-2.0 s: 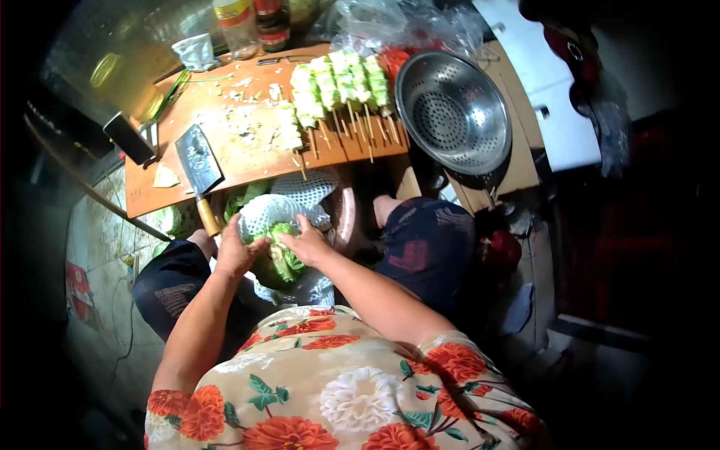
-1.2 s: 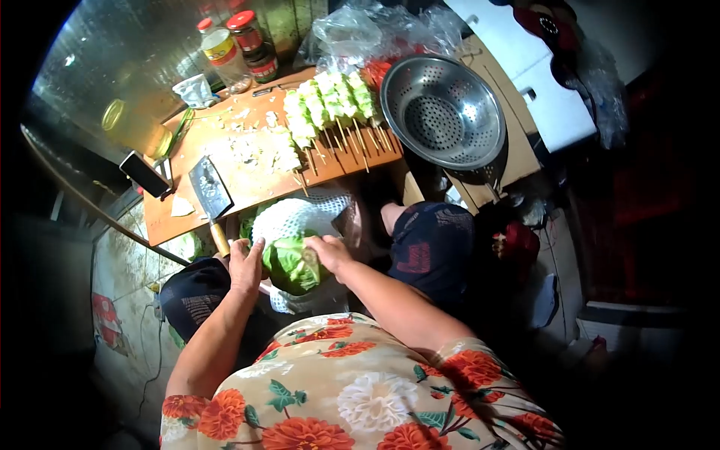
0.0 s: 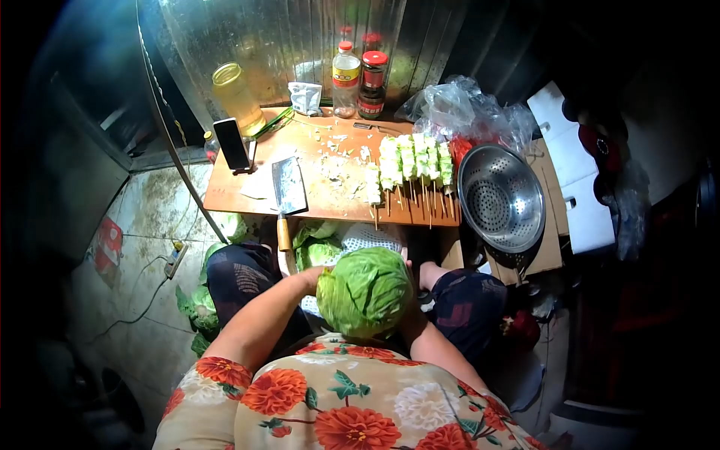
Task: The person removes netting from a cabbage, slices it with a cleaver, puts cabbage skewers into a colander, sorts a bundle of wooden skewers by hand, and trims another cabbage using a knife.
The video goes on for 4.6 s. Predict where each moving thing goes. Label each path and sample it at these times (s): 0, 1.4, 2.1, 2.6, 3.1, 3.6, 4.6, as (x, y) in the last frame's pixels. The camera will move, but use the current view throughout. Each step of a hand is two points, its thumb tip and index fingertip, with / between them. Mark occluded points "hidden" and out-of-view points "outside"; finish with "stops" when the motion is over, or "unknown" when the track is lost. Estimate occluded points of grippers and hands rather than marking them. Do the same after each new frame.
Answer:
green cabbage head: (363, 292) (241, 214) (287, 183) (289, 185) (292, 184) (295, 182) (301, 177)
white foam netting: (315, 301) (318, 257) stops
cleaver with wooden handle: (288, 196) (288, 196) (316, 193) (316, 196) (311, 193) (323, 201) (319, 184)
left hand: (334, 267)/(339, 269) (188, 202)/(219, 186) (271, 168)/(272, 172) (289, 173)/(270, 159) (290, 173)/(272, 157) (295, 171)/(275, 154) (306, 172)/(285, 149)
right hand: (408, 262)/(374, 261) (279, 237)/(280, 236) (318, 243)/(324, 208) (320, 232)/(331, 213) (326, 231)/(333, 216) (330, 212)/(331, 212) (317, 201)/(318, 213)

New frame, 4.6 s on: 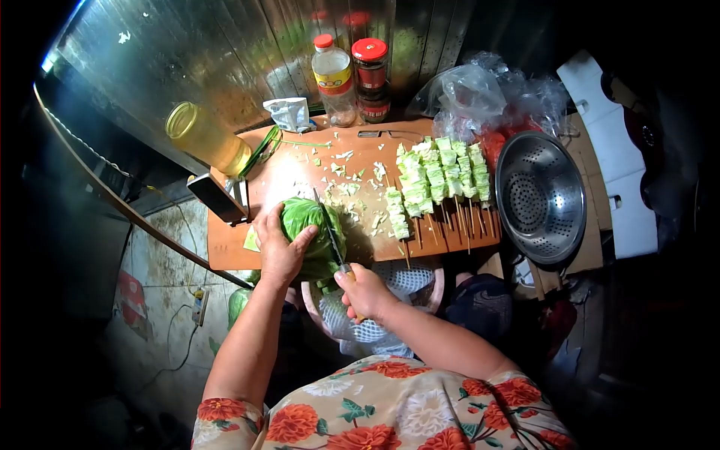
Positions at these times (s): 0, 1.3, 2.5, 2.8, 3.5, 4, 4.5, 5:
green cabbage head: (308, 237) (288, 254) (283, 250) (284, 250) (284, 248) (285, 249) (288, 243) (293, 236)
white foam netting: (354, 324) (354, 324) (383, 318) (391, 304) (383, 321) stops
cleaver with wooden handle: (333, 238) (373, 330) (407, 287) (401, 320) (350, 216) stops
left hand: (312, 230)/(279, 205) (291, 243)/(251, 234) (297, 239)/(253, 226) (300, 242)/(255, 226) (296, 244)/(252, 224) (296, 246)/(250, 226) (293, 235)/(255, 215) (298, 227)/(262, 206)
right hand: (336, 272)/(339, 279) (404, 370)/(405, 347) (411, 312)/(417, 319) (421, 358)/(426, 337) (362, 265)/(370, 233) (396, 251)/(408, 251) (485, 215)/(490, 218) (485, 219)/(490, 220)

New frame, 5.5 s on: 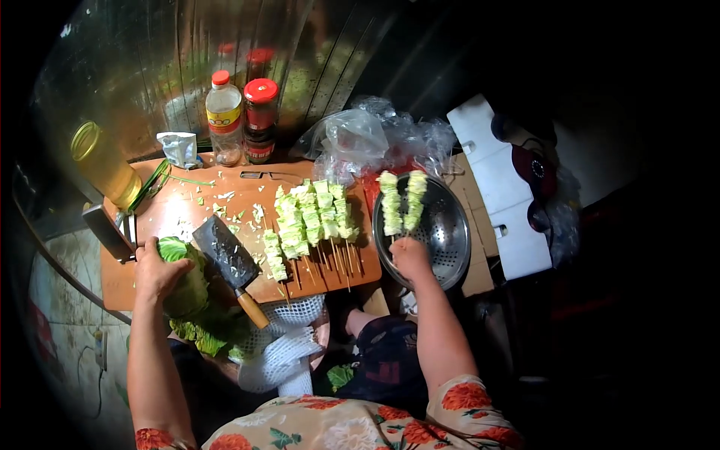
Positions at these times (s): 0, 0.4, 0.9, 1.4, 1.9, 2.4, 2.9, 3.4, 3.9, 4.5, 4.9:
green cabbage head: (179, 277) (182, 274) (184, 270) (184, 270) (184, 271) (182, 273) (189, 251) (175, 252) stops
cabbage skewer bunch: (402, 206) (415, 231) (396, 237) stops
cabbage skewer bunch: hidden hidden hidden hidden hidden (343, 216) (344, 214) (410, 207) (422, 231) (414, 235) (412, 234)
left hand: (186, 266)/(153, 239) (187, 263)/(156, 238) (182, 260)/(159, 235) (184, 261)/(157, 236) (185, 261)/(158, 235) (185, 262)/(156, 235) (173, 233)/(170, 227) (149, 235)/(153, 235) (225, 227)/(222, 197) (273, 260)/(277, 229) (271, 265)/(272, 234)
right hand: (392, 248)/(393, 252) (407, 262)/(406, 265) (401, 270)/(405, 273) (405, 269)/(407, 270) (411, 272)/(410, 270) (398, 244)/(401, 246) (347, 251)/(356, 252) (409, 240)/(403, 242) (425, 256)/(420, 259) (425, 266)/(425, 272) (427, 258)/(434, 256)

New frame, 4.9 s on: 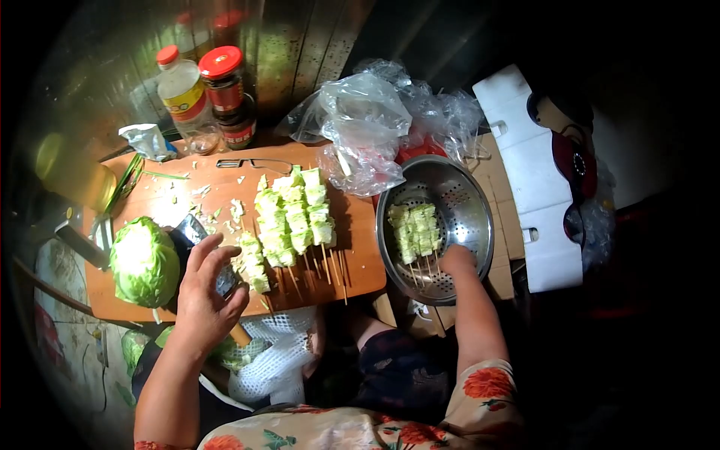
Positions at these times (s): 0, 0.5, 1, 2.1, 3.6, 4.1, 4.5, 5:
cabbage skewer bunch: (318, 209) (317, 211) (336, 213) (448, 226) stops
cabbage skewer bunch: hidden hidden (299, 215) (299, 215) (382, 216) (427, 227) (402, 235) (398, 238)
left hand: (238, 292)/(235, 255) (212, 299)/(205, 264) (212, 301)/(205, 269) (250, 299)/(247, 265) (224, 319)/(218, 288) (240, 310)/(235, 281) (242, 315)/(237, 284) (237, 319)/(232, 289)
right hand: (442, 260)/(450, 256) (316, 272)/(340, 266) (364, 270)/(357, 274) (451, 267)/(461, 258) (387, 273)/(376, 275) (436, 272)/(426, 273) (415, 272)/(414, 273) (405, 277)/(405, 271)

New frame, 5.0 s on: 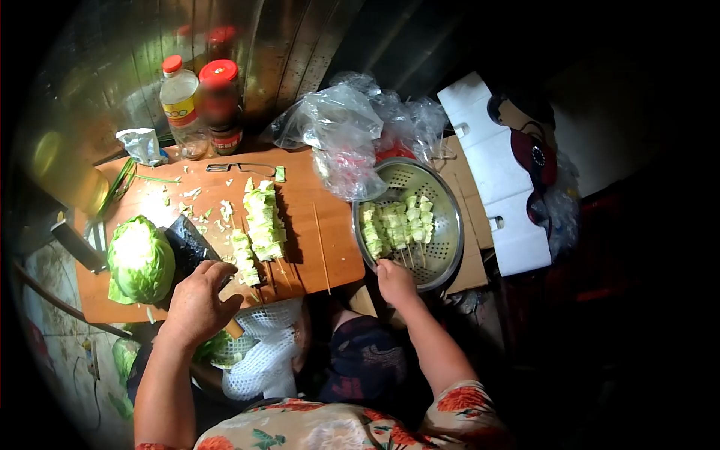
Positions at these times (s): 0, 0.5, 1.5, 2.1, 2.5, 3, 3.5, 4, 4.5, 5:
cabbage skewer bunch: (269, 220) (269, 220) (414, 225) (398, 227) stops
single bare wooden skewer: (322, 249) (322, 249) (322, 249) (322, 249) (322, 249) (322, 249) (322, 249) (314, 256) (383, 291) hidden
left hand: (235, 301)/(230, 274) (224, 306)/(218, 280) (242, 303)/(237, 275) (247, 297)/(243, 270) (249, 300)/(243, 274) (249, 301)/(247, 274) (248, 313)/(243, 285) (237, 314)/(227, 285) (202, 287)/(214, 279) (130, 390)/(137, 382)
right hand: (382, 265)/(382, 261) (287, 274)/(302, 260) (416, 264)/(408, 263) (401, 257)/(396, 259) (412, 247)/(411, 249) (402, 254)/(404, 256) (351, 277)/(355, 277) (317, 276)/(320, 277) (373, 306)/(370, 306) (374, 284)/(381, 279)

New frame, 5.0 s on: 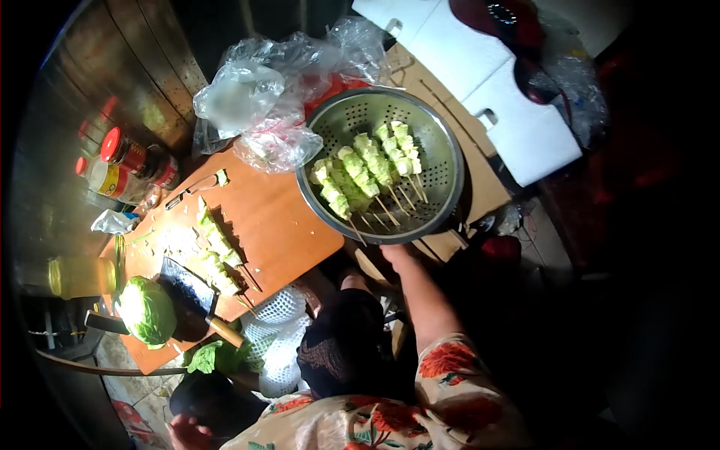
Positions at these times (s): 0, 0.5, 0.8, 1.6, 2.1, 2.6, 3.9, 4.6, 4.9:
bundle of wooden skewers: hidden hidden hidden (396, 266) (406, 325) (171, 354) (140, 295) (143, 297) (150, 294)
left hand: (163, 416)/(171, 409) (159, 421)/(174, 408) (149, 428)/(166, 413) (167, 411)/(171, 397) (160, 414)/(173, 410) (166, 374)/(192, 354) (164, 346)/(169, 311) (171, 346)/(169, 320) (179, 349)/(176, 324)
right hand: (381, 239)/(389, 230) (383, 225)/(394, 217) (370, 218)/(380, 213) (386, 250)/(388, 250) (401, 338)/(394, 337) (211, 408)/(198, 389) (161, 323)/(173, 297) (151, 305)/(153, 299) (157, 276)/(158, 266)

